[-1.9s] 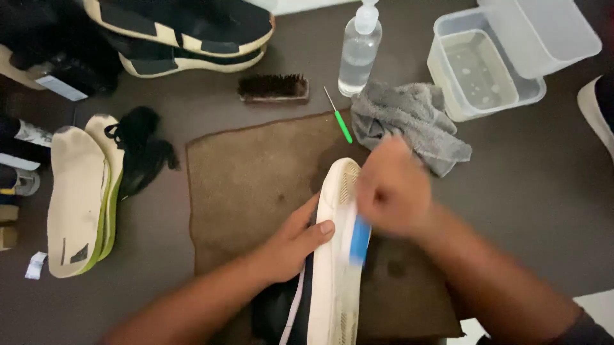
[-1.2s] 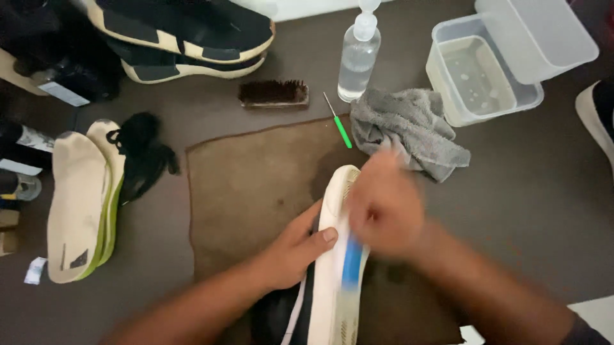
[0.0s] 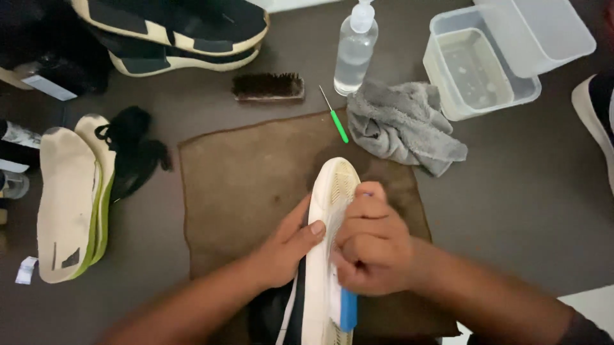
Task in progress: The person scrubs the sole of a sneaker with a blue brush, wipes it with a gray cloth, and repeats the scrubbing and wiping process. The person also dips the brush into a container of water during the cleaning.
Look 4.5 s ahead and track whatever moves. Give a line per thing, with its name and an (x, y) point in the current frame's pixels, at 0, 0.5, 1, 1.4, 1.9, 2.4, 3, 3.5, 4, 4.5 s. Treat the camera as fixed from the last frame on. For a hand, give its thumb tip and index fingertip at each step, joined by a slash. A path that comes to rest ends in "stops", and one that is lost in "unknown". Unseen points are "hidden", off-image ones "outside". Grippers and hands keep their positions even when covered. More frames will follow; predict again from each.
blue scrub brush with red grip: (348, 297) (357, 262) (368, 223) (346, 302) (358, 244) (367, 215) (369, 207) (363, 232) (347, 275) (351, 240)
left hand: (321, 223)/(334, 193) (320, 219)/(331, 184) (308, 221)/(329, 190) (307, 223)/(326, 186) (311, 218)/(321, 183) (314, 224)/(328, 188) (309, 224)/(325, 189) (312, 226)/(329, 191) (315, 228)/(331, 197) (314, 225)/(331, 191)
right hand: (332, 252)/(357, 258) (356, 209)/(361, 224) (371, 179)/(388, 193) (337, 253)/(346, 258) (361, 196)/(369, 209) (369, 169)/(381, 185) (370, 174)/(379, 191) (362, 178)/(370, 195) (338, 227)/(350, 236) (350, 186)/(356, 203)

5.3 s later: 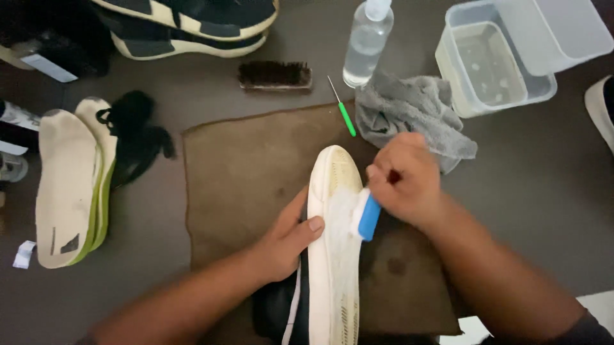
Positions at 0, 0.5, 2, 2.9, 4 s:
blue scrub brush with red grip: (370, 213) (364, 230) (373, 238) (364, 263) (381, 223)
right hand: (363, 173)/(377, 190) (357, 184)/(367, 196) (366, 193)/(381, 203) (370, 210)/(369, 219) (383, 178)/(398, 189)

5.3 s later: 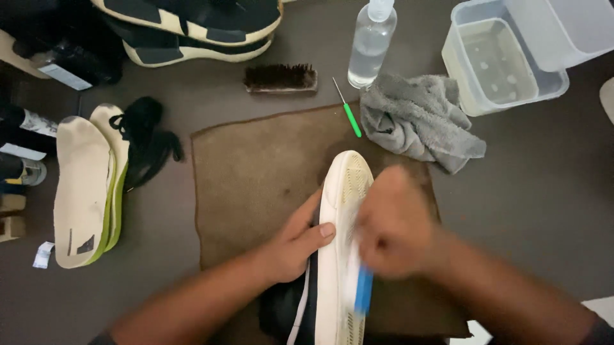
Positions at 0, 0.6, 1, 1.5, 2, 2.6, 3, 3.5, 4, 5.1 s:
blue scrub brush with red grip: (365, 280) (358, 282) (377, 236) (360, 274) (368, 236) (360, 238) (375, 212) (360, 245) (369, 212) (382, 178)
right hand: (361, 229)/(385, 237) (349, 238)/(372, 243) (373, 190)/(387, 203) (351, 226)/(370, 233) (362, 193)/(373, 205) (354, 188)/(364, 197) (377, 166)/(385, 181) (354, 196)/(369, 207) (371, 163)/(377, 175) (393, 135)/(405, 151)

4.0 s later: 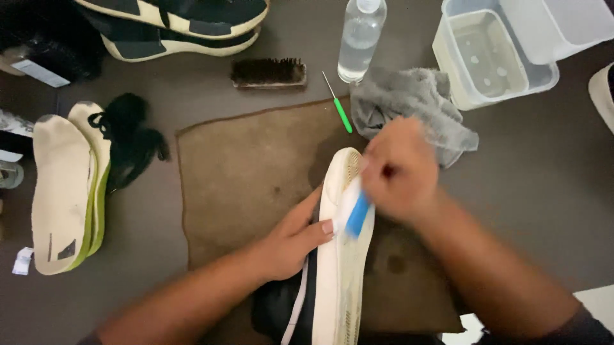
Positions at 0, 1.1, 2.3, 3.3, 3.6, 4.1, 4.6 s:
black sneaker with white sole: (333, 261) (334, 261) (305, 243) (309, 239) (311, 244) (307, 245) (310, 240)
blue scrub brush with red grip: (361, 209) (374, 174) (381, 246) stops
gray cloth: (413, 107) (413, 107) (413, 107) (398, 103) (319, 120) (297, 153) (300, 233)
left hand: (330, 216)/(341, 178) (334, 220)/(347, 183) (278, 183)/(303, 188) (289, 194)/(314, 192) (293, 203)/(320, 188) (277, 183)/(315, 170) (274, 184)/(332, 213)
right hand: (362, 160)/(369, 172) (384, 130)/(396, 147) (390, 263)/(381, 250) (407, 130)/(438, 67) (334, 152)/(316, 92) (311, 198)/(286, 181) (313, 295)/(292, 285)

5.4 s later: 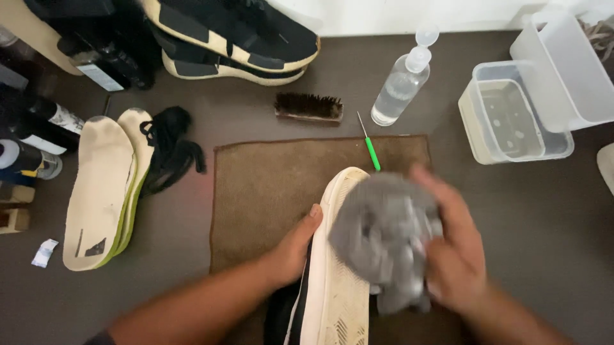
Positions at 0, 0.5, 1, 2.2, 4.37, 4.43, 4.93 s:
gray cloth: (386, 238) (467, 187) (374, 205) (393, 165) (362, 245) (375, 203) (364, 260)
left hand: (318, 208)/(355, 209) (316, 205)/(361, 215) (320, 214)/(352, 224) (323, 212)/(357, 222) (320, 211)/(353, 220) (324, 215)/(355, 225) (328, 221)/(354, 236)
right hand: (427, 239)/(421, 177) (476, 250)/(556, 167) (400, 251)/(401, 245) (388, 187)/(377, 158) (364, 236)/(376, 233) (367, 223)/(383, 213) (365, 209)/(378, 196)

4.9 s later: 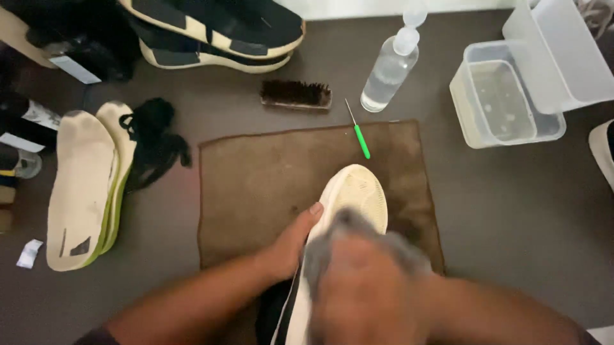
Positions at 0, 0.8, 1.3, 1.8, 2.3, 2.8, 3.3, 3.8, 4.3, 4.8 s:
black sneaker with white sole: (328, 268) (332, 264) (333, 268) (323, 258) (325, 256) (322, 249) (315, 248) (310, 241) (303, 231) (308, 226)
gray cloth: (355, 249) (398, 185) (368, 189) (383, 210) (378, 170) (376, 231) (414, 161) (416, 168) (442, 160) (442, 160)
left hand: (319, 211)/(346, 226) (330, 228)/(345, 225) (320, 228)/(333, 211) (314, 207)/(327, 227) (305, 205)/(329, 203) (304, 205)/(331, 218) (286, 187)/(313, 195) (280, 174)/(323, 175) (275, 156)/(330, 160) (278, 157)/(338, 178)
right hand: (355, 198)/(368, 184) (291, 198)/(304, 203) (340, 198)/(365, 209) (340, 276)/(357, 282) (359, 193)/(376, 197) (336, 314)/(349, 307) (410, 159)/(406, 132) (400, 156)/(402, 136) (370, 183)/(370, 160) (390, 243)/(406, 214)

